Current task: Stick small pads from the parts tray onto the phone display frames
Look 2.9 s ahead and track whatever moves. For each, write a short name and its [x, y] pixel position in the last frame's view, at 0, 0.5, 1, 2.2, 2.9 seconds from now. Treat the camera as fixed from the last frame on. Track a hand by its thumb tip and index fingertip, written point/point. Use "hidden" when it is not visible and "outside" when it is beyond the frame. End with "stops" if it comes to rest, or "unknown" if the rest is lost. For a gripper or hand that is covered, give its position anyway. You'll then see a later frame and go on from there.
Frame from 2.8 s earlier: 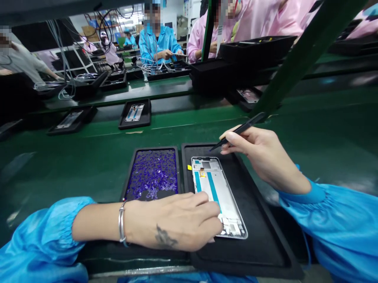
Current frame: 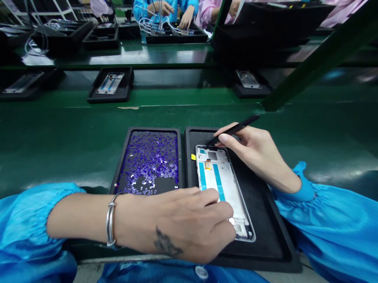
black tweezers: [233, 130] [234, 131] [307, 104] [365, 95] [327, 131]
black foam tray with yellow-tabbed phone frame: [230, 193] [230, 193] [237, 197] [197, 82] [232, 66]
left hand: [221, 228]/[206, 233] [220, 227]/[206, 232] outside/[211, 243] [177, 109]/[179, 102] [229, 103]/[232, 96]
right hand: [219, 134]/[215, 135] [218, 137]/[215, 136] [286, 104]/[272, 106] [343, 93]/[312, 97] [308, 132]/[281, 131]

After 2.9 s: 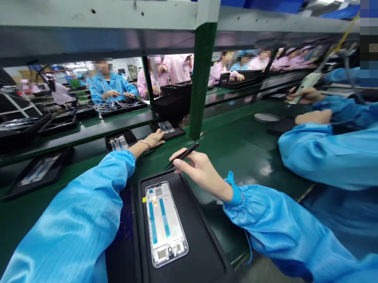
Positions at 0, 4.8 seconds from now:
black tweezers: [182, 156] [179, 145]
black foam tray with phone frame: [168, 130] [179, 215]
left hand: [166, 143]/[166, 138] [102, 266]/[105, 276]
right hand: [171, 161]/[170, 162] [175, 140]/[172, 144]

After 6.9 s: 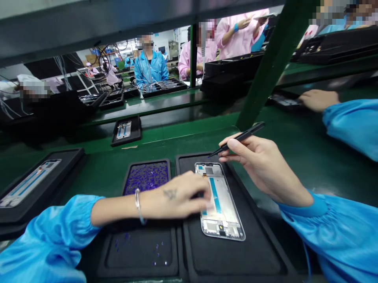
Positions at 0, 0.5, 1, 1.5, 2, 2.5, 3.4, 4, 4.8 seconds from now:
black tweezers: [237, 139] [227, 148] [217, 156] stops
left hand: [219, 207]/[209, 202] [215, 243]/[206, 234] [214, 245]/[201, 241] [214, 246]/[201, 242] [215, 248]/[204, 242] [214, 246]/[204, 242] stops
right hand: [225, 140]/[222, 145] [214, 150]/[213, 152] [205, 159]/[204, 162] [205, 162]/[202, 163] [204, 156]/[204, 158] [204, 158]/[204, 159] stops

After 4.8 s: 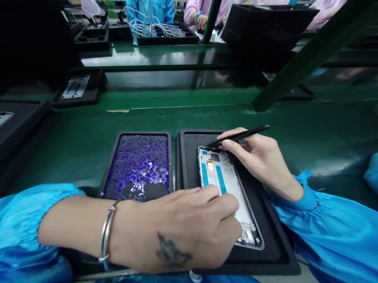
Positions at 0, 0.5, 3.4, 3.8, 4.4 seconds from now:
black tweezers: [239, 136] [255, 129] hidden hidden [305, 137]
left hand: [226, 241]/[211, 234] [221, 236]/[210, 230] [151, 194]/[148, 192] [155, 193]/[160, 199] [241, 143]/[227, 145]
right hand: [223, 141]/[218, 139] [236, 131]/[230, 131] unknown

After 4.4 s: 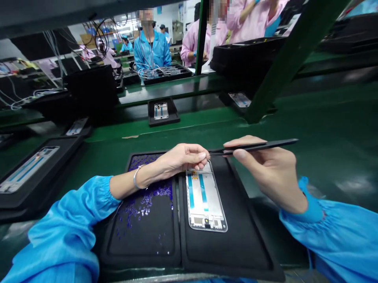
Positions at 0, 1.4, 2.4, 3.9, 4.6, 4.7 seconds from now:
black tweezers: [254, 147] [233, 145] [229, 144] [219, 145] [210, 153] [210, 154]
left hand: [212, 155]/[208, 158] [211, 156]/[205, 166] [209, 156]/[206, 165] [192, 221]/[196, 226] [204, 234]/[198, 238] [203, 232]/[198, 238]
right hand: [231, 148]/[225, 146] [221, 148]/[217, 149] [221, 144]/[216, 147] [208, 146]/[207, 148] [200, 157]/[199, 159] [199, 158]/[198, 160]

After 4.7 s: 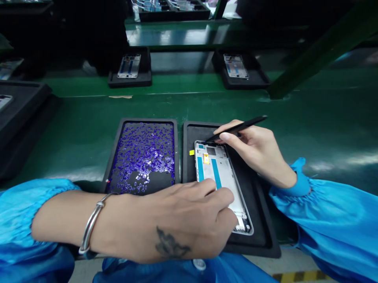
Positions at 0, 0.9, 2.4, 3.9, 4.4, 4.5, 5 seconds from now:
black tweezers: [236, 129] [235, 128] [237, 127] [236, 129] [236, 129] [241, 126] [314, 97]
left hand: [215, 219]/[208, 223] [214, 216]/[208, 223] [211, 217]/[207, 224] [214, 215]/[209, 222] [218, 223]/[209, 222] [218, 224]/[209, 221] [215, 249]/[203, 229]
right hand: [220, 133]/[215, 135] [220, 133]/[215, 132] [221, 132]/[217, 133] [221, 134]/[216, 134] [221, 133]/[217, 135] [226, 130]/[221, 131] [290, 97]/[277, 99]

